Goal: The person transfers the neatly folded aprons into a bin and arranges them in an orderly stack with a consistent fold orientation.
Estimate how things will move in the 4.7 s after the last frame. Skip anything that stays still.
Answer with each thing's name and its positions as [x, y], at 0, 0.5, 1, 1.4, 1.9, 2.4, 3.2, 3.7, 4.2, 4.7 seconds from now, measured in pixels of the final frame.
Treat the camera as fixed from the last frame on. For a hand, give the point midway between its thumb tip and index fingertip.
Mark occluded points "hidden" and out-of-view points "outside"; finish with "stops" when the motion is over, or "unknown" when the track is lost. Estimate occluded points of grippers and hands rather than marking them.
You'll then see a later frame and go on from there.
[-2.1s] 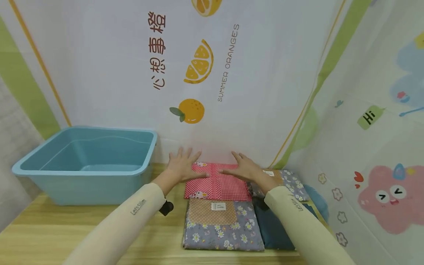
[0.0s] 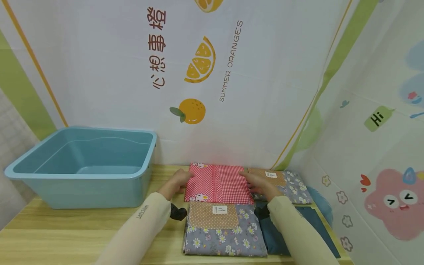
pink checkered apron: [218, 183] [218, 183] [216, 182] [212, 183] [211, 183] [212, 183] [213, 179] [214, 176] [212, 175] [204, 174]
left hand: [187, 176] [189, 177] [184, 178] [180, 176] [178, 177] [179, 175] [182, 168] [182, 162] [180, 159] [171, 155]
right hand: [238, 175] [235, 176] [232, 176] [232, 175] [231, 177] [232, 178] [234, 175] [236, 171] [235, 167] [226, 160]

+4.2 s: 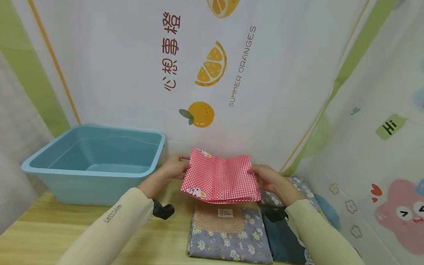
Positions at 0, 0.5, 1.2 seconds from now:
pink checkered apron: [220, 178] [212, 177] [193, 166]
left hand: [188, 160] [179, 156] [157, 142]
right hand: [242, 170] [233, 163] [217, 152]

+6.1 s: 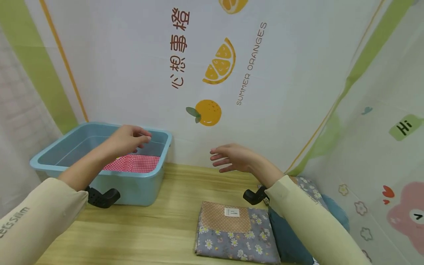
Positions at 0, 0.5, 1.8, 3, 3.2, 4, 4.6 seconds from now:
gray floral apron with brown pocket: [237, 233] [237, 233] [237, 233] [237, 233] [237, 230] [231, 228] [228, 228]
left hand: [147, 138] [172, 150] [198, 207] [200, 211] [199, 211] [195, 209] [195, 212]
right hand: [207, 152] [225, 165] [270, 203] [271, 215] [269, 215] stops

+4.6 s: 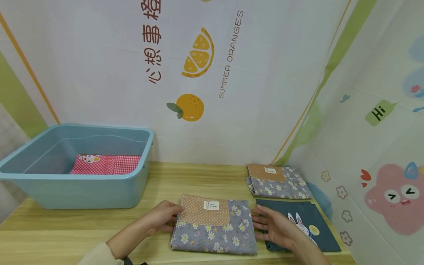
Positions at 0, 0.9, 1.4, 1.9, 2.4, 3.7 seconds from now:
gray floral apron with brown pocket: [214, 225] [212, 225] [212, 226] [212, 225] [212, 223] [189, 203]
left hand: [180, 210] [179, 205] [177, 207] [176, 208] [175, 206] [142, 183]
right hand: [252, 209] [248, 209] [247, 211] [247, 214] [246, 211] [233, 187]

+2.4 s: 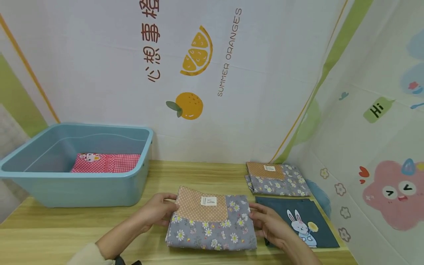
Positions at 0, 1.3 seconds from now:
gray floral apron with brown pocket: [211, 220] [189, 200]
left hand: [174, 203] [142, 181]
right hand: [246, 209] [232, 185]

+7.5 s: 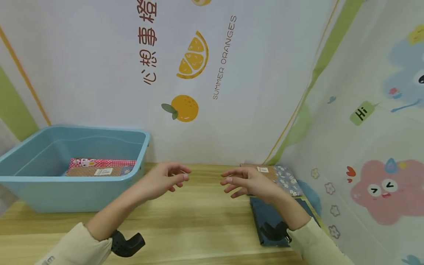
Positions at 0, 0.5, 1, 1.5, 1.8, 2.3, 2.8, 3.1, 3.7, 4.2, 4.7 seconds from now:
dark teal bunny apron: [276, 221] [276, 221] [276, 221] [276, 221] [276, 221] [276, 221] [288, 208] [290, 209] [289, 210] [284, 209] [285, 211]
left hand: [186, 175] [210, 191] [225, 201] [236, 212] [241, 212] [249, 211] [253, 210] [253, 210] [254, 213] [251, 212] [250, 214]
right hand: [220, 178] [241, 199] [270, 208] [291, 208] [301, 210] [312, 212] [314, 213] [313, 213] [313, 213] [309, 215] [311, 221]

